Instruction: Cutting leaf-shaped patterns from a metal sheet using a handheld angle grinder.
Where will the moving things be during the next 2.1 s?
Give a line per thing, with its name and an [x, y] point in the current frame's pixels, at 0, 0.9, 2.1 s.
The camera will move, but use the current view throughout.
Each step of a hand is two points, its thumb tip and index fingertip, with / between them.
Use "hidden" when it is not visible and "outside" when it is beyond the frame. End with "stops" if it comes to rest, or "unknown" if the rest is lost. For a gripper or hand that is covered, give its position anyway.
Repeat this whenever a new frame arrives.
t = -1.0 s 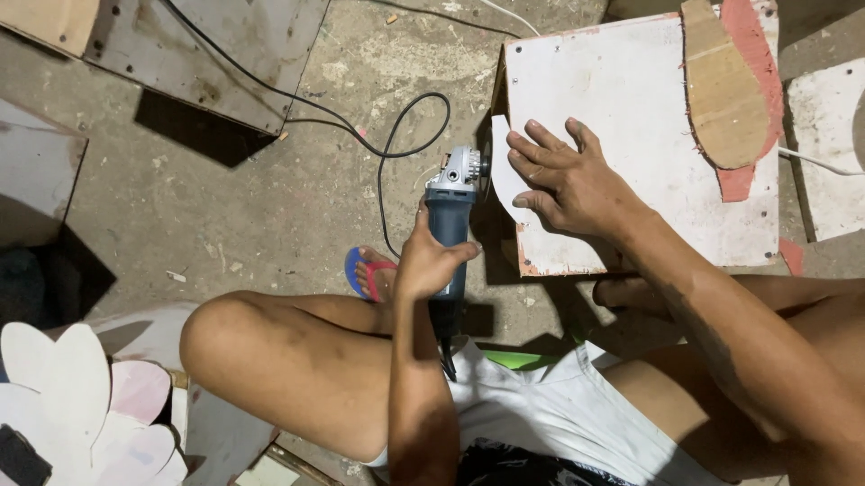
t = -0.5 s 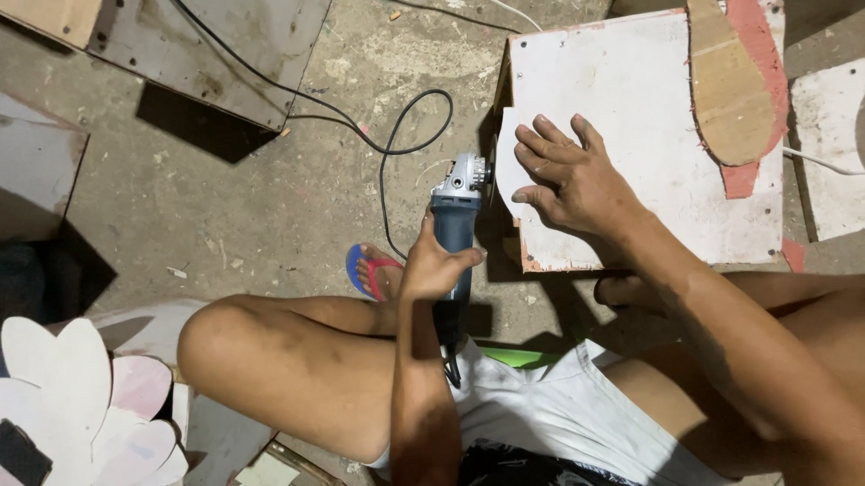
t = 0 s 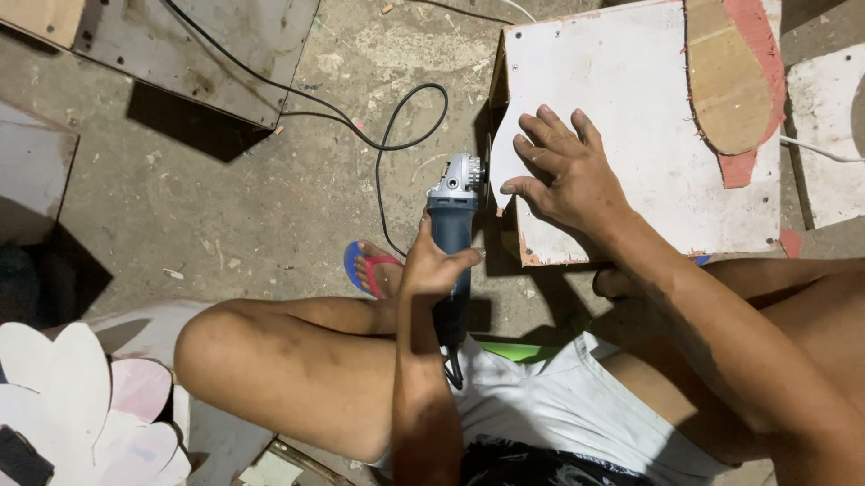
blue and silver angle grinder: [451, 234] [450, 241] [432, 241]
left hand: [473, 254]/[436, 215] [478, 258]/[438, 219] [458, 254]/[426, 235]
right hand: [499, 189]/[512, 144] [498, 185]/[520, 144] [525, 168]/[550, 137]

